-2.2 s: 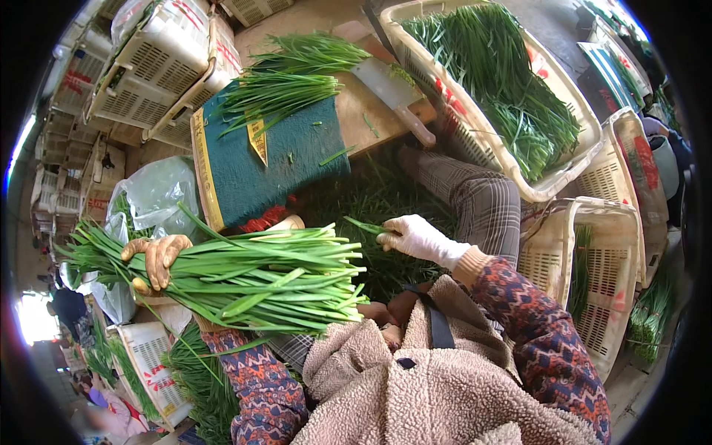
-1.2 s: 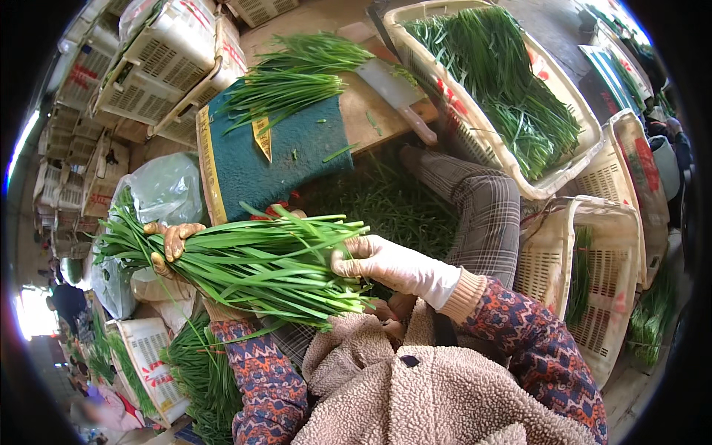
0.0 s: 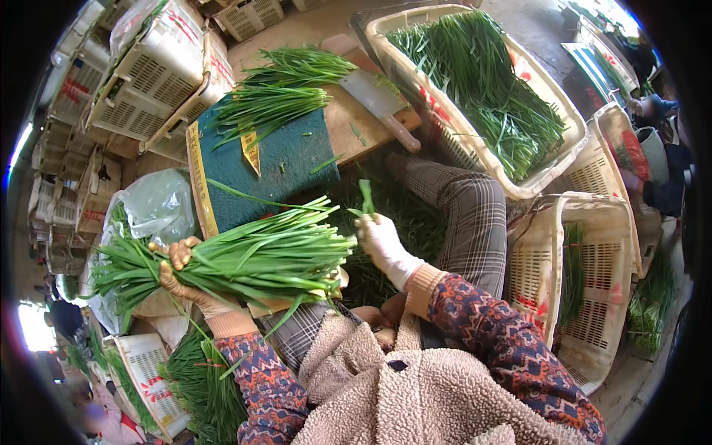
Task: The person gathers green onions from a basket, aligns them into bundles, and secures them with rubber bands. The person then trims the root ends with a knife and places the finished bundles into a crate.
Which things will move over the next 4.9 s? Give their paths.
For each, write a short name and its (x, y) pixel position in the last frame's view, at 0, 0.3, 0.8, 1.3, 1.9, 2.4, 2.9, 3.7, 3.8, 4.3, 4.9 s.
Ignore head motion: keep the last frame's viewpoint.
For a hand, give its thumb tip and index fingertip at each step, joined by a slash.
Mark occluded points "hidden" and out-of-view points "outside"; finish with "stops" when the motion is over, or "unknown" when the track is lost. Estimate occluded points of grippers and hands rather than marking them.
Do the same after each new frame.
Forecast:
bunch of green onions: (239, 259) (236, 266) (262, 240) (259, 248) (258, 250) (257, 254) (256, 252) (253, 249) stops
single green onion leaf: hidden hidden hidden hidden hidden hidden hidden (376, 219) (387, 234) hidden hidden
left hand: (162, 264)/(152, 244) (164, 268)/(159, 254) (198, 252)/(192, 235) (191, 262)/(186, 246) (190, 266)/(183, 248) (192, 262)/(184, 245) (189, 268)/(185, 251) (187, 272)/(182, 255) (186, 273)/(180, 256) stops
right hand: (359, 220)/(354, 227) (359, 250)/(356, 229) (348, 176)/(345, 181) (378, 209)/(381, 198) (387, 160)/(391, 168) (327, 228)/(325, 214) (424, 214)/(427, 205) (400, 188)/(390, 198) (401, 213)/(405, 216) (333, 234)/(325, 240) (323, 246)/(317, 242)

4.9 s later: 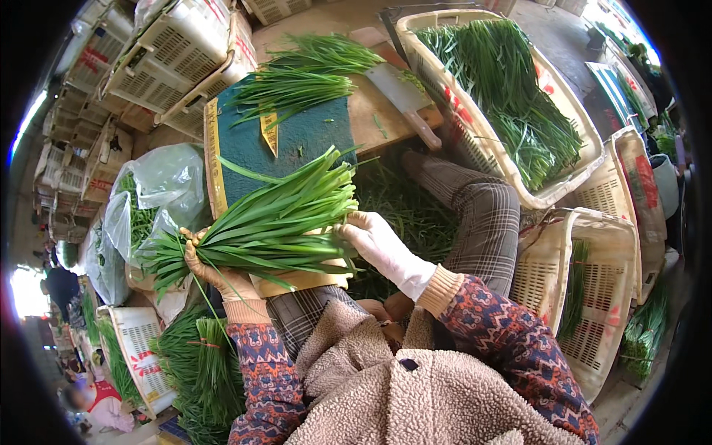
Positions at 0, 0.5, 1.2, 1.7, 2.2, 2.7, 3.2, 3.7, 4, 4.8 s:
bunch of green onions: (263, 228) (261, 242) (264, 233) (268, 226) (268, 209) (275, 208) (271, 218) (267, 210) (263, 212) (250, 211)
left hand: (191, 245)/(185, 227) (189, 253)/(184, 235) (193, 252)/(196, 232) (199, 242)/(206, 224) (204, 230)/(218, 217) (204, 234)/(216, 221) (203, 237)/(213, 221) (203, 243)/(209, 230) (199, 245)/(208, 230) (175, 213)/(174, 202)
right hand: (339, 232)/(333, 227) (385, 230)/(384, 217) (359, 233)/(355, 229) (369, 183)/(362, 200) (330, 181)/(328, 183) (406, 166)/(401, 177) (397, 185)/(397, 189) (379, 222)/(375, 219) (391, 196)/(385, 207) (367, 262)/(373, 256)

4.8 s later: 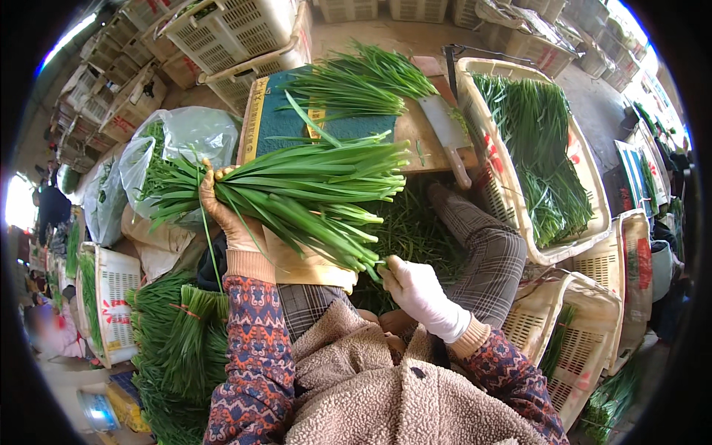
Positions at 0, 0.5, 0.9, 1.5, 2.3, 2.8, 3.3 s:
bunch of green onions: (284, 195) (286, 194) (285, 196) (286, 197) (294, 203) (286, 211) (276, 221)
left hand: (208, 172)/(211, 161) (205, 181)/(209, 164) (210, 184)/(213, 167) (214, 191)/(216, 177) (216, 187)/(217, 168) (205, 187)/(205, 167) (193, 188)/(195, 166)
right hand: (382, 273)/(389, 268) (368, 262)/(379, 241) (356, 263)/(372, 244) (409, 246)/(409, 248) (423, 223)/(427, 216) (368, 308)/(360, 293) (397, 264)/(404, 239)

